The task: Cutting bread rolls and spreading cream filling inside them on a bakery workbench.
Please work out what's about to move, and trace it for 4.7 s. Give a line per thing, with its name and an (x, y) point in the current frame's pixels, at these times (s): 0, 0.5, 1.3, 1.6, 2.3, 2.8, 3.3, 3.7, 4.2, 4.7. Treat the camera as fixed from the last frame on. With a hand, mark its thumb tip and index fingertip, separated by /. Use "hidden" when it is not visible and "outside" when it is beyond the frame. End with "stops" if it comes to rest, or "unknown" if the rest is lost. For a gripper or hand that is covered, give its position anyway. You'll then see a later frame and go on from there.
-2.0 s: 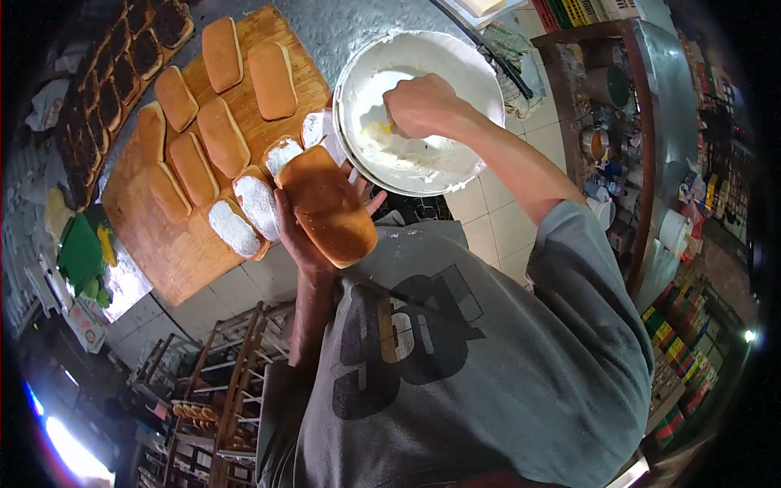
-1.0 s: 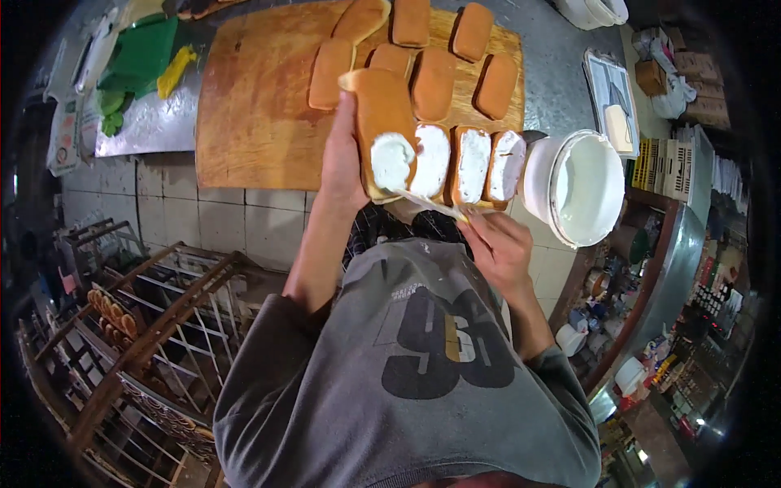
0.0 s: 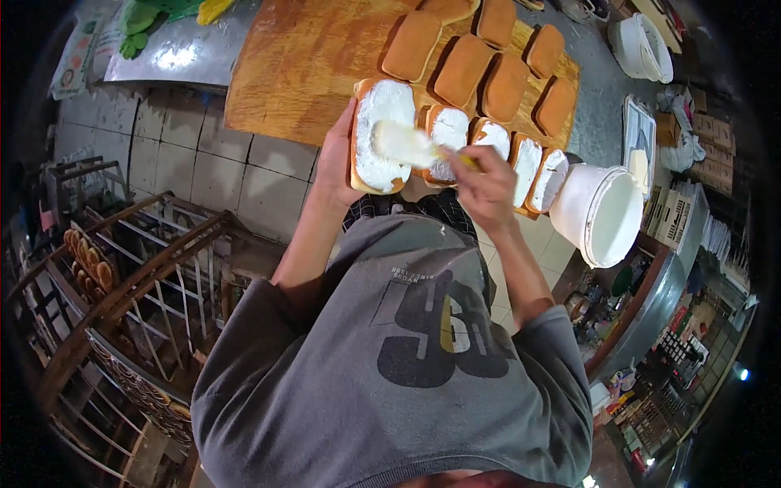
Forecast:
yellow spatula: (427, 151) (555, 217) (583, 206) (568, 205) (595, 184) (517, 155) (450, 116) (603, 231) (576, 207) (605, 221)
oblong bread roll: (382, 134) (411, 128) stops
oblong bread roll: (412, 46) (412, 46) (439, 130) (544, 226) (509, 180) (473, 147) (446, 91) (467, 76) (546, 214) (542, 217)
left hand: (353, 103)/(390, 94) (366, 70)/(351, 66) (414, 104)/(425, 83) (536, 210)/(544, 192) (488, 159)/(508, 150) (475, 129)/(492, 126) (389, 57)/(424, 46) (426, 32)/(474, 40) (550, 178)/(553, 187) (536, 177)/(545, 185)
right hand: (463, 175)/(448, 158) (547, 235)/(547, 225) (598, 217)/(595, 216) (581, 207)/(579, 205) (598, 215)/(590, 214) (516, 182)/(506, 181) (487, 172)/(476, 137) (596, 263)/(604, 245) (593, 207)/(589, 206) (616, 227)/(616, 226)

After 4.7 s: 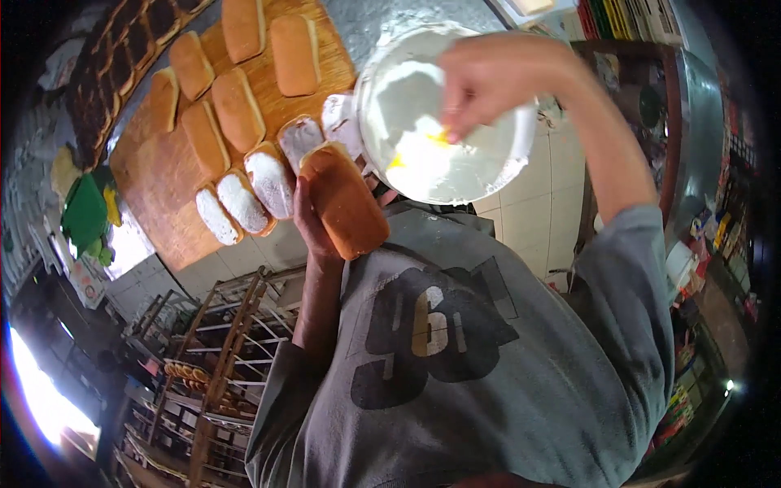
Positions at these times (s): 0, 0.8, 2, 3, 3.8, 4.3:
yellow spatula: (430, 143) (237, 241) (219, 260) (461, 131) (433, 146) (439, 99)
oblong bread roll: (344, 201) (188, 213) (191, 208) (182, 156) stops
oblong bread roll: (205, 138) (205, 138) (205, 138) (212, 144) (311, 240) (337, 204)
left hand: (290, 184)/(338, 153) (154, 202)/(175, 177) (169, 197)/(178, 182) (211, 103)/(193, 94) (266, 227)/(302, 200) (286, 177)/(333, 152)
right hand: (458, 135)/(467, 127) (258, 246)/(244, 236) (237, 253)/(220, 254) (494, 147)/(502, 146) (431, 119)/(424, 113) (476, 106)/(481, 102)

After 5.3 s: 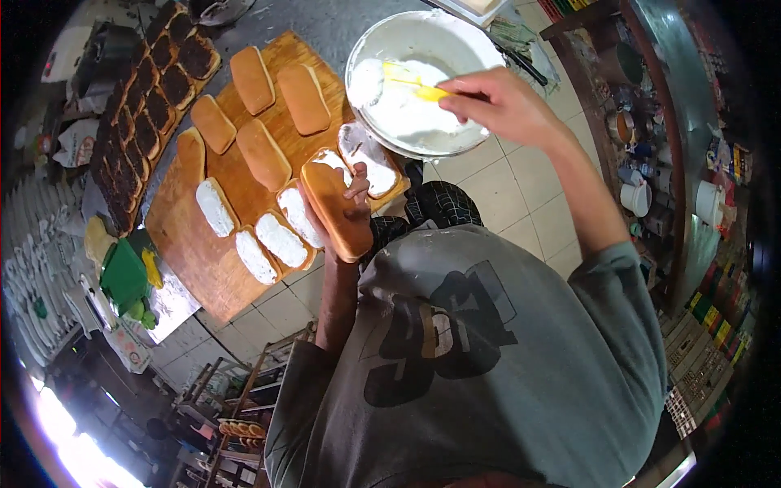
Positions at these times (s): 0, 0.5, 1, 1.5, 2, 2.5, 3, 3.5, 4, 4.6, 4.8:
yellow spatula: (412, 85) (299, 236) (275, 262) (271, 255) (287, 229) (273, 216) (359, 193) (475, 85) (424, 104) (428, 115) (432, 120)
oblong bread roll: (336, 211) (307, 232) (275, 257) (270, 251) (271, 234) (268, 236) (242, 235) (285, 217) (368, 191) (381, 185) (376, 179)
left hand: (300, 187)/(335, 167) (297, 208)/(314, 185) (256, 237)/(279, 208) (243, 233)/(275, 198) (279, 238)/(287, 213) (282, 246)/(273, 208) (251, 254)/(255, 205) (254, 209)/(296, 169) (310, 193)/(358, 154) (326, 195)/(367, 149) (325, 186)/(363, 146)
right hand: (439, 104)/(430, 101) (309, 263)/(305, 255) (285, 282)/(292, 282) (284, 281)/(288, 280) (300, 254)/(300, 248) (310, 241)/(275, 224) (358, 226)/(354, 213) (472, 135)/(467, 128) (434, 86)/(436, 85) (423, 97)/(420, 92) (425, 106)/(421, 97)

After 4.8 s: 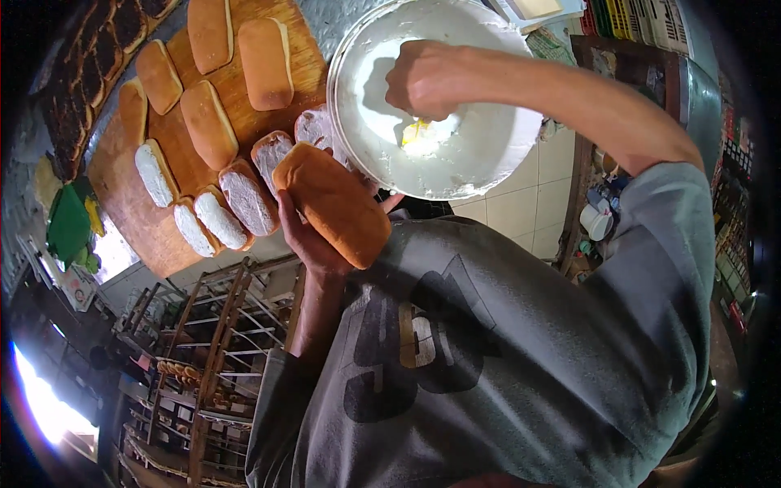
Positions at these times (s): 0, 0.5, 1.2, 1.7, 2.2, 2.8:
yellow spatula: (417, 131) (356, 188) (215, 252) (209, 207) (209, 247) (290, 237)
oblong bread roll: (332, 205) (270, 194) (176, 245) (186, 269) (192, 253) (187, 157)
left hand: (272, 197)/(327, 149) (220, 199)/(256, 155) (143, 234)/(158, 209) (157, 252)/(182, 241) (161, 240)/(180, 222) (170, 173)/(189, 154)
right hand: (415, 110)/(414, 99) (431, 191)/(408, 176) (232, 261)/(227, 256) (228, 236)/(227, 221) (230, 259)/(224, 259) (306, 260)/(298, 253)

